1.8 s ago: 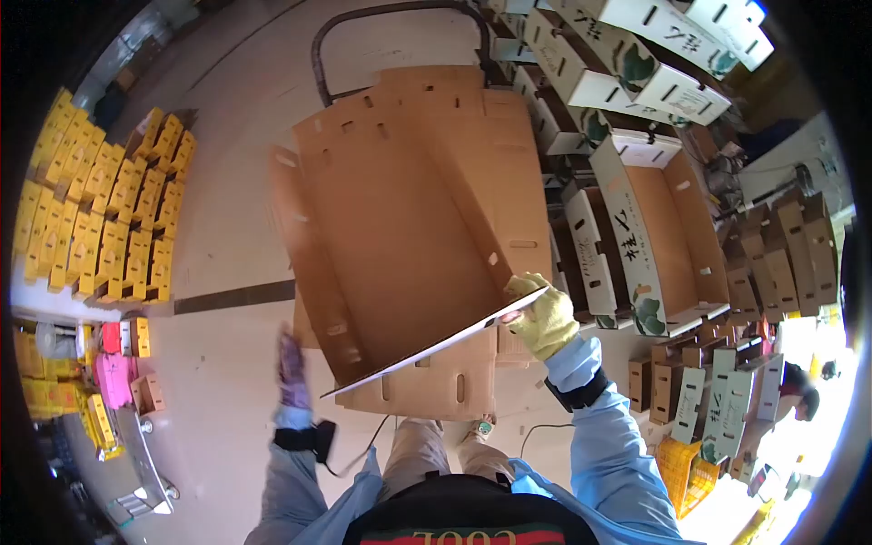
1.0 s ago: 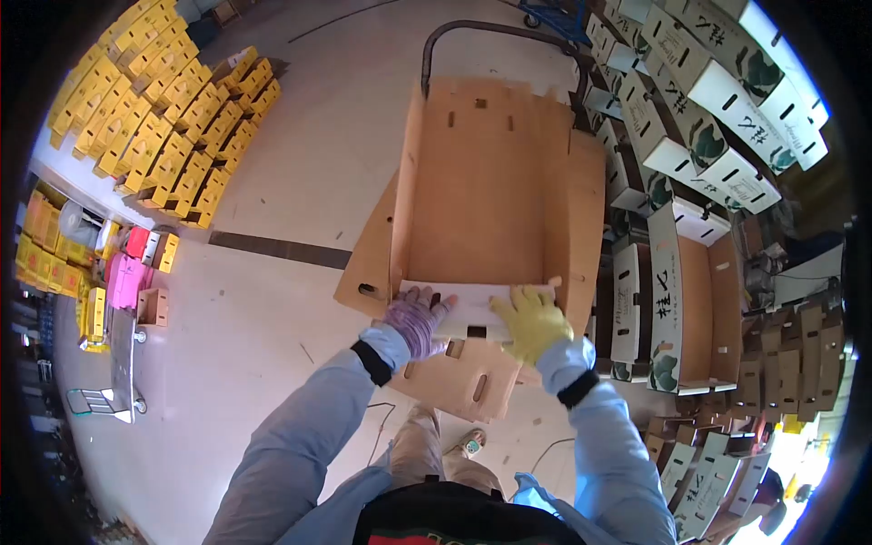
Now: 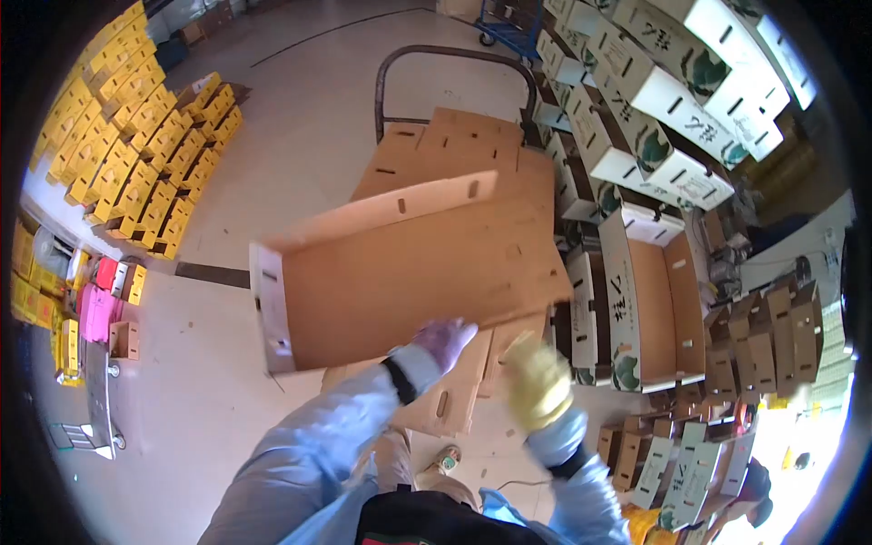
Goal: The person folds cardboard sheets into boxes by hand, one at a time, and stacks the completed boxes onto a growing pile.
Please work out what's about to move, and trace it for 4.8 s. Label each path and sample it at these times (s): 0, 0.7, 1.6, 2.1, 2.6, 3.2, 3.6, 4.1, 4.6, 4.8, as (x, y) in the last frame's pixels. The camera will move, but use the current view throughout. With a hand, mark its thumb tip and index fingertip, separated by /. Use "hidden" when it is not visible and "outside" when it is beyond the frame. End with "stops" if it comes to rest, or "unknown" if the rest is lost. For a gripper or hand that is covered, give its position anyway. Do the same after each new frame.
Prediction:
white printed cardboard box with brown inside: (402, 279) (424, 312) (425, 292) (415, 288) (401, 248) (412, 241) (548, 298) (679, 281) (670, 277) (670, 277)
white printed cardboard box with brown inside: (463, 161) (463, 161) (463, 161) (463, 161) (463, 161) (463, 161) (463, 161) (463, 161) (446, 232) (434, 243)
left hand: (452, 341)/(462, 327) (385, 390)/(372, 377) (467, 383)/(469, 370) (388, 336)/(395, 324) (399, 356)/(405, 324) (390, 384)/(397, 367) (441, 403)/(450, 392) (439, 430)/(446, 421) (331, 306)/(320, 288) (333, 279)/(314, 275)
right hand: (502, 374)/(502, 354) (512, 419)/(519, 394) (519, 458)/(537, 422) (497, 360)/(513, 332) (496, 336)/(513, 299) (459, 384)/(452, 366) (515, 444)/(513, 423) (651, 306)/(657, 302) (580, 306)/(602, 284) (521, 336)/(544, 330)

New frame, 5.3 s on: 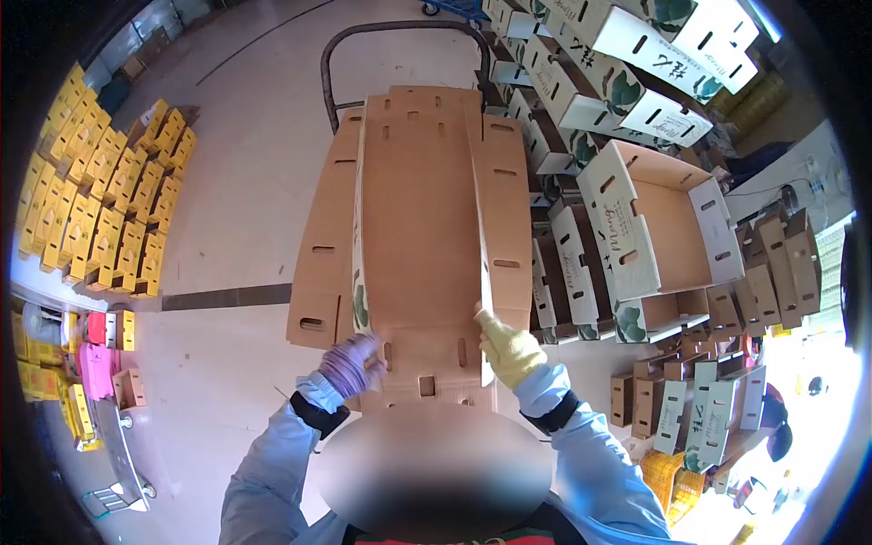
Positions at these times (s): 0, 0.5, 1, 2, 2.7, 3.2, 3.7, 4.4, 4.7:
white printed cardboard box with brown inside: (422, 238) (418, 256) (414, 251) (394, 242) (403, 244) (422, 268) (354, 268) (394, 308) (424, 300)
left hand: (371, 367)/(371, 325) (403, 365)/(384, 357) (438, 359)/(450, 344) (351, 368)/(336, 349) (405, 385)/(387, 328) (391, 411)/(396, 371) (456, 300)/(434, 266) (382, 421)/(368, 415) (393, 394)/(379, 378)
right hand: (495, 343)/(490, 306) (491, 350)/(498, 342) (498, 405)/(516, 379) (480, 338)/(509, 303) (459, 374)/(433, 335) (458, 408)/(445, 387) (390, 482)/(370, 465) (499, 346)/(507, 318) (516, 419)/(508, 395)

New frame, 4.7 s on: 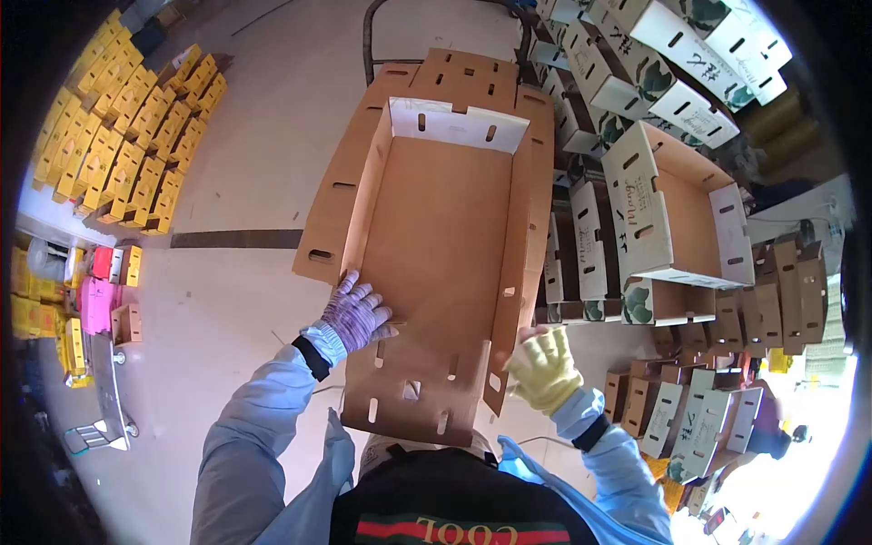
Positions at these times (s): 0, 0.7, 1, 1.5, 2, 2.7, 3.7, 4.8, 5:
white printed cardboard box with brown inside: (439, 238) (439, 222) (452, 206) (414, 183) (401, 180) (445, 211) (809, 248) (754, 248) (754, 248)
left hand: (393, 329)/(381, 312) (469, 326)/(470, 313) (477, 310)/(480, 303) (306, 283)/(291, 262) (403, 297)/(413, 276) (441, 343)/(437, 317) (447, 423)/(450, 416) (413, 402)/(418, 392) (413, 398)/(416, 389)
right hand: (515, 372)/(511, 343) (518, 399)/(536, 368) (556, 330)/(574, 280) (492, 238)/(511, 235) (467, 272)/(451, 233) (518, 296)/(533, 273) (767, 422)/(763, 404) (679, 283)/(702, 262) (667, 280)/(675, 270)

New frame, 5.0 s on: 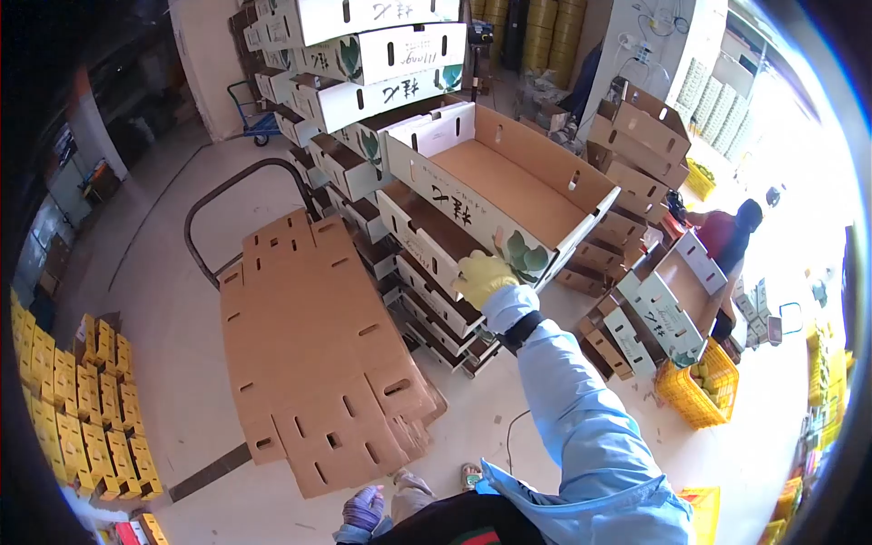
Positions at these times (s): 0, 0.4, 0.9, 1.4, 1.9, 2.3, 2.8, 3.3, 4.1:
white printed cardboard box with brown inside: (501, 191) (501, 191) (498, 183) (482, 175) (479, 184) stops
left hand: (381, 496)/(380, 489) (393, 497)/(393, 490) (389, 492)/(388, 485) (362, 488)/(360, 484) (246, 430)/(232, 431) (251, 428)/(240, 429) (294, 446)/(273, 428) (315, 452)/(310, 437) (363, 411)/(359, 389)
right hand: (461, 285)/(468, 270) (473, 294)/(483, 283) (528, 242)/(536, 235) (496, 239)/(500, 221) (401, 361)/(409, 350) (388, 354)/(402, 345) (366, 381)/(366, 372) (370, 376)/(358, 376) (388, 383)/(380, 375)

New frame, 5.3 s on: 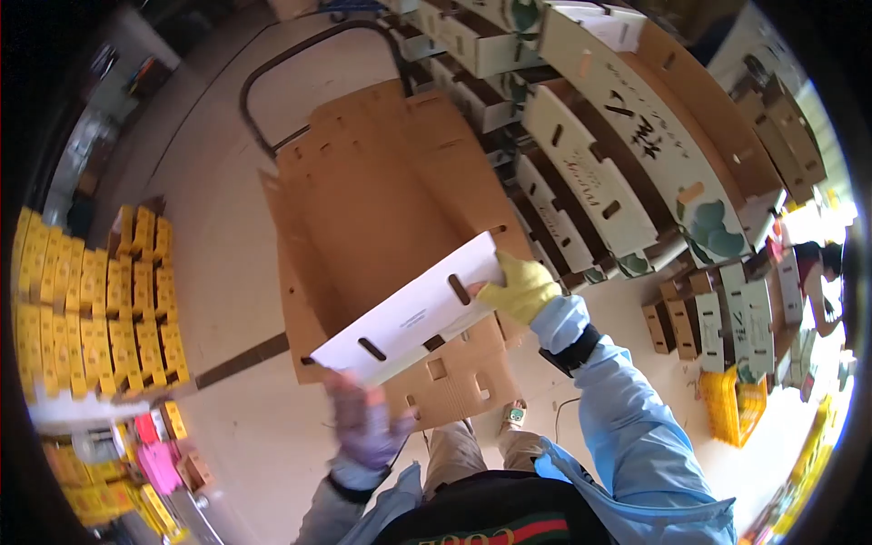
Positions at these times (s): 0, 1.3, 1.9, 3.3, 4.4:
white printed cardboard box with brown inside: (381, 245) (374, 263) (371, 319) (379, 295) (344, 276)
left hand: (400, 412)/(367, 375) (420, 359)/(391, 323) (466, 409)/(449, 393) (439, 375)/(439, 362) (345, 365)/(307, 358)
right hand: (477, 291)/(492, 264) (468, 370)/(461, 333) (498, 313)/(494, 281) (535, 433)/(534, 385) (439, 313)/(412, 290)

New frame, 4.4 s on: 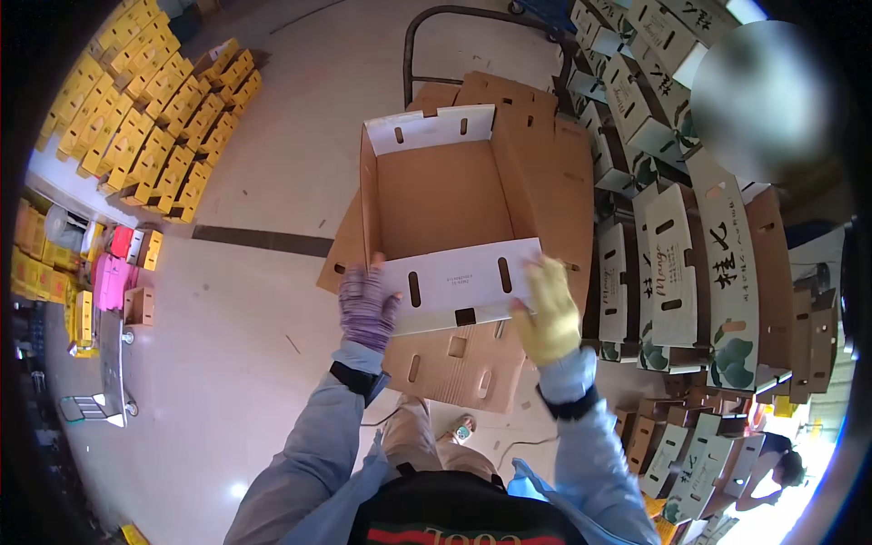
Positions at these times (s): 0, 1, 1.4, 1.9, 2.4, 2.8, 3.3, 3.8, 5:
white printed cardboard box with brown inside: (447, 218) (462, 254) (462, 277) (474, 295) (800, 217) (799, 287) (797, 278) (776, 250) (776, 250)
brown die-cut cardboard box sheet: (552, 191) (552, 191) (552, 191) (552, 191) (552, 191) (552, 191) (552, 191) (473, 223) (474, 223)
left hand: (391, 293)/(362, 265) (456, 375)/(444, 358) (405, 384)/(387, 351) (375, 351)/(372, 344) (405, 354)/(413, 311) (439, 411)/(444, 392) (414, 406)/(419, 390) (349, 290)/(332, 269) (430, 326)/(413, 315)
right hand: (528, 297)/(527, 264) (505, 350)/(522, 323) (446, 424)/(447, 401) (534, 370)/(547, 353) (788, 406)/(795, 372) (821, 331)/(806, 327) (821, 332)/(808, 331) (613, 356)/(634, 334) (553, 333)/(560, 318)

